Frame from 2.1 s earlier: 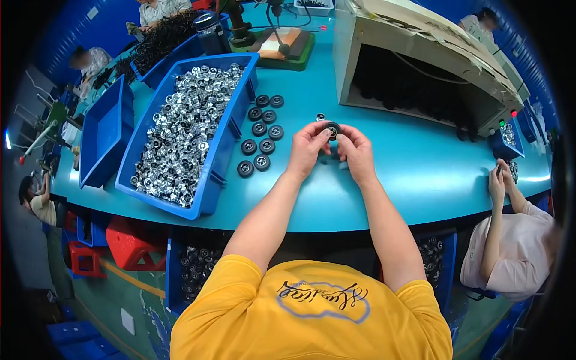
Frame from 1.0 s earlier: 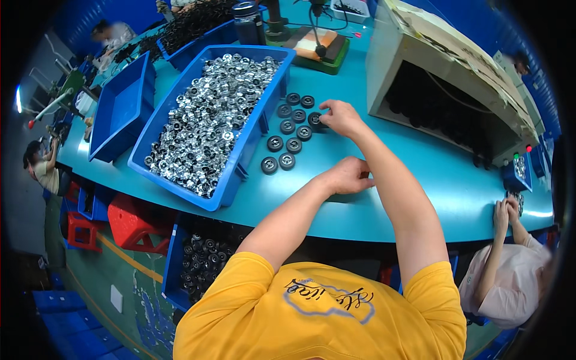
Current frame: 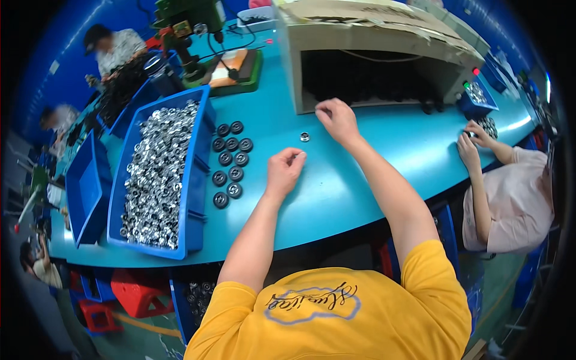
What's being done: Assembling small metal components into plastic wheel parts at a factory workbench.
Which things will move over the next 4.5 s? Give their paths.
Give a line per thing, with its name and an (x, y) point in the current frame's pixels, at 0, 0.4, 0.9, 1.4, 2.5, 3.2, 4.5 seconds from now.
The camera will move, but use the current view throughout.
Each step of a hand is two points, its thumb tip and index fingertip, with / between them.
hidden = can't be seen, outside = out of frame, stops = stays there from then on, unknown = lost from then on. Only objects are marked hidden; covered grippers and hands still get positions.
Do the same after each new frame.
black rubber tire: hidden hidden (303, 135) (296, 139) (293, 144) stops
left hand: (303, 155)/(303, 157) (303, 157)/(303, 159) (299, 147)/(297, 140) (294, 146)/(294, 148) (284, 144)/(290, 147) stops
right hand: (319, 115)/(318, 110) (321, 92)/(319, 86) (304, 139)/(307, 142) (296, 142)/(298, 147) (293, 150)/(297, 150) (294, 150)/(295, 153) (295, 152)/(301, 152)

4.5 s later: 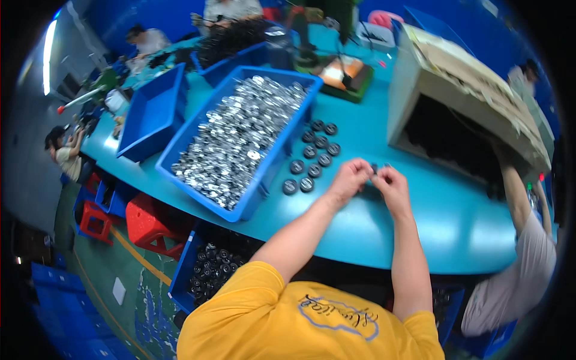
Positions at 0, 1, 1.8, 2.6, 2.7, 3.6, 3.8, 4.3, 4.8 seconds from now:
black rubber tire: (373, 169) (372, 168) (365, 162) (372, 167) (372, 167) (368, 164) (370, 167) stops
shiny metal hub: (387, 166) (387, 166) (387, 163) (379, 171) (379, 172) (368, 167) stops
left hand: (371, 167)/(370, 171) (372, 173)/(368, 173) (357, 158)/(362, 161) (367, 166)/(370, 168) (366, 165)/(369, 168) (367, 164)/(368, 161) (369, 166)/(370, 162) (369, 170)/(369, 165) (372, 176)/(374, 162)
right hand: (374, 177)/(378, 180) (376, 172)/(372, 173) (381, 169)/(387, 158) (372, 176)/(382, 167) (371, 177)/(380, 167) (374, 175)/(378, 162) (374, 176)/(378, 160) (371, 177)/(374, 167) (376, 175)/(378, 167)

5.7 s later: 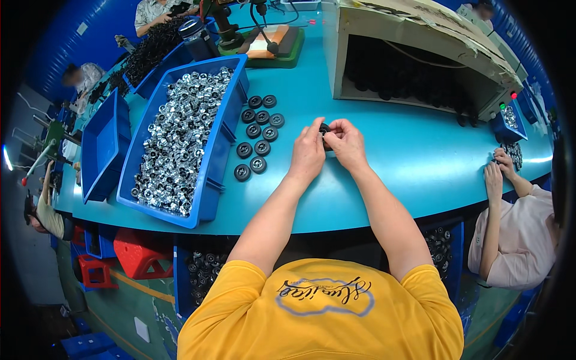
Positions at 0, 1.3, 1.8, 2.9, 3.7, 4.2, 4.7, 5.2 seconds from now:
black rubber tire: (324, 131) (330, 132) (322, 126) (326, 129) (274, 89) (271, 89) stops
shiny metal hub: (324, 131) hidden (323, 125) (322, 128) hidden hidden (268, 89) (268, 89)
left hand: (317, 132)/(322, 119) (326, 141)/(329, 119) (327, 135)/(322, 119) (317, 137)/(319, 120) (330, 151)/(329, 149) (324, 128)/(322, 127) (330, 144)/(327, 141) (329, 146)/(327, 144)
right hand: (326, 135)/(327, 130) (330, 131)/(329, 128) (334, 126)/(327, 124) (323, 136)/(324, 119) (272, 92)/(273, 80) (190, 134)/(165, 41) (340, 126)/(343, 111) (347, 65)/(352, 65)

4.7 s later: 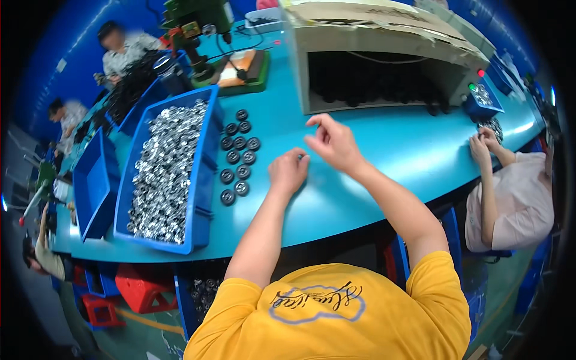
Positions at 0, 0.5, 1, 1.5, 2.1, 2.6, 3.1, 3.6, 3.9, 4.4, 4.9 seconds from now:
black rubber tire: hidden hidden (323, 101) (311, 147) (305, 145) (307, 151) (310, 151) (311, 149) (305, 152) hidden hidden
left hand: (305, 159)/(302, 156) (305, 161)/(302, 159) (302, 152)/(299, 149) (306, 155)/(307, 151) (306, 153)/(304, 153) (304, 152)/(303, 155) (308, 153)/(308, 157) (310, 154)/(308, 159) (299, 147)/(304, 153) (302, 141)/(297, 139) (310, 147)/(315, 144)
right hand: (309, 141)/(310, 126) (313, 80)/(318, 79) (318, 110)/(323, 111) (310, 150)/(312, 155) (308, 154)/(308, 153) (308, 162)/(312, 158) (310, 159)/(313, 158) (311, 152)/(312, 155) (308, 148)/(310, 156) (263, 140)/(263, 134) (176, 163)/(166, 133)

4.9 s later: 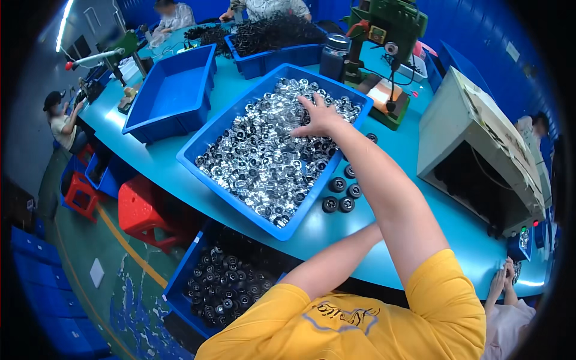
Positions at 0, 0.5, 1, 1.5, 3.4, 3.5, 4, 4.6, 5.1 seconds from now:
black rubber tire: hidden hidden hidden (391, 189) (412, 200) stops
handful of shiny metal hubs: hidden (292, 120) (416, 187) (407, 198) (410, 185) stops
left hand: (418, 207)/(420, 207) (416, 212)/(421, 212) (387, 175)/(387, 177) (392, 178)/(392, 183) (412, 202)/(410, 198) (412, 202)/(411, 197) (412, 204)/(414, 197) (412, 205)/(416, 197) (415, 214)/(418, 190)
right hand: (293, 138)/(297, 102) (286, 129)/(286, 119) (412, 189)/(414, 180) (407, 212)/(416, 194) (414, 211)/(421, 202) (414, 211)/(421, 201) (413, 210)/(416, 206) (415, 208)/(416, 204) (424, 205)/(419, 200)

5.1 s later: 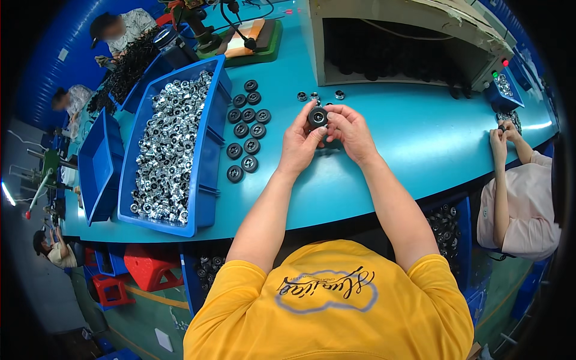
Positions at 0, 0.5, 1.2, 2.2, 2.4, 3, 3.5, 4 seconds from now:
black rubber tire: (318, 117) (325, 125) (317, 116) (320, 115) (313, 116) (235, 265) hidden hidden
left hand: (325, 130)/(315, 103) (328, 134)/(327, 109) (314, 121)/(318, 114) (317, 123)/(315, 104) (310, 122)/(309, 105) (235, 266)/(238, 257) (251, 223)/(239, 208) (274, 168)/(238, 143)
right hand: (329, 114)/(323, 113) (330, 120)/(325, 116) (324, 118)/(322, 114) (325, 123)/(326, 108) (324, 119)/(324, 109) (328, 110)/(327, 105) (296, 131)/(293, 122) (241, 110)/(241, 87)

